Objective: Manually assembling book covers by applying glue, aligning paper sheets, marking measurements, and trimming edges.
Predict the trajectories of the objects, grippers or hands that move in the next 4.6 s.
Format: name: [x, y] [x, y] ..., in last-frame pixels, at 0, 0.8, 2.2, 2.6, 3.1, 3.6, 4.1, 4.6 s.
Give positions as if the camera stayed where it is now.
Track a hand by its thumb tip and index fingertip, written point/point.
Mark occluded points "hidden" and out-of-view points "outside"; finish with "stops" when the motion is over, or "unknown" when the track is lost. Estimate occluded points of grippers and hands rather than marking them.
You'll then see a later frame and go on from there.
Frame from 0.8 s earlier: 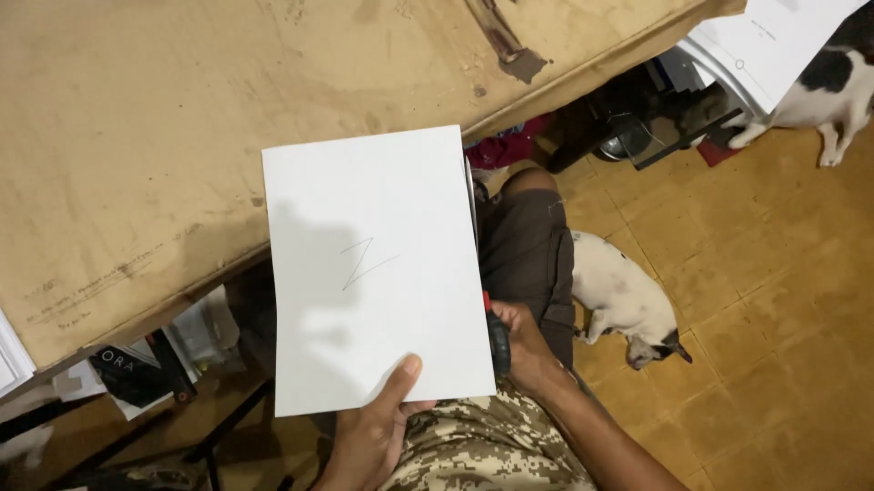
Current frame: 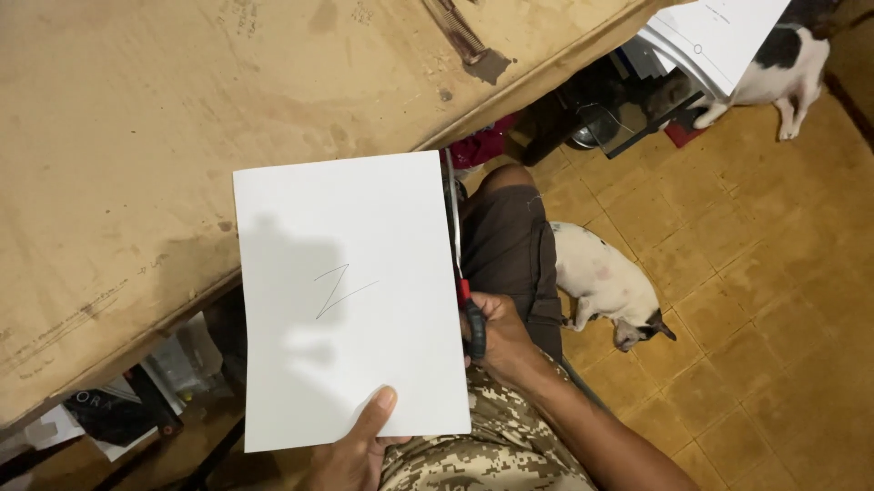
white paper booklet with pen mark: [347, 300] [288, 202] [298, 201] stops
red and black scissors: [462, 280] [509, 267] [480, 291] [478, 294] [473, 296] [470, 291] [474, 297] [472, 302]
left hand: [394, 390]/[378, 355] [157, 311]/[229, 274] [428, 237]/[397, 215] [428, 239]/[400, 218] [428, 240]/[395, 216] [426, 238]/[389, 209] [426, 237]/[395, 214] [383, 239]/[366, 228]
right hand: [441, 311]/[451, 332] [481, 291]/[505, 316] [480, 324]/[490, 350] [474, 330]/[483, 348] [465, 336]/[481, 351] [459, 336]/[482, 346] [462, 340]/[487, 351] [461, 346]/[489, 354]

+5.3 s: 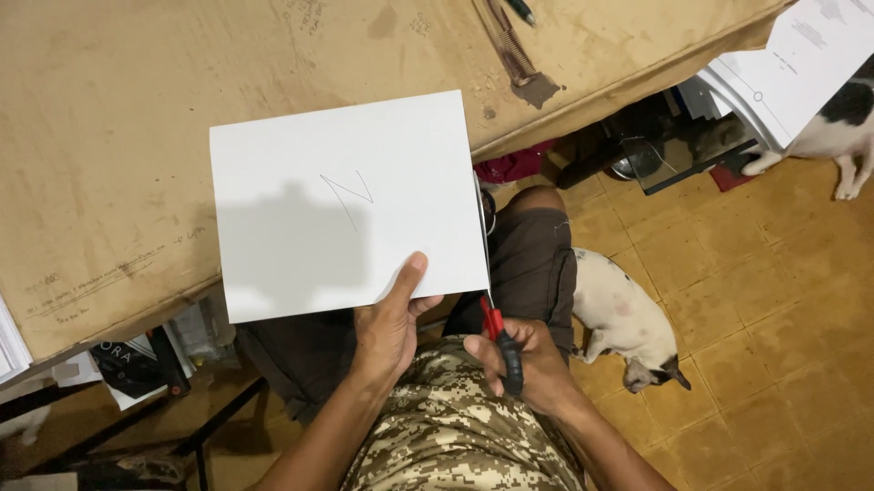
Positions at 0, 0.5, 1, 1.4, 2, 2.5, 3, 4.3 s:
white paper booklet with pen mark: [347, 209] [353, 217] [355, 218] [374, 201] [373, 227] [372, 231] [366, 256] [361, 265]
red and black scissors: [490, 303] [495, 293] [495, 295] [506, 292] [504, 292] [506, 306] [498, 287] [496, 300]
left hand: [422, 262]/[409, 242] [427, 272]/[427, 261] [427, 275]/[430, 265] [446, 257]/[421, 225] [441, 290]/[425, 264] [440, 292]/[425, 265] [433, 317]/[426, 305] [426, 330]/[401, 294]
right hand: [467, 347]/[498, 360] [469, 335]/[499, 348] [469, 333]/[495, 352] [483, 339]/[499, 352] [479, 328]/[470, 320] [475, 345]/[472, 346] [470, 324]/[467, 329] [480, 341]/[491, 355]

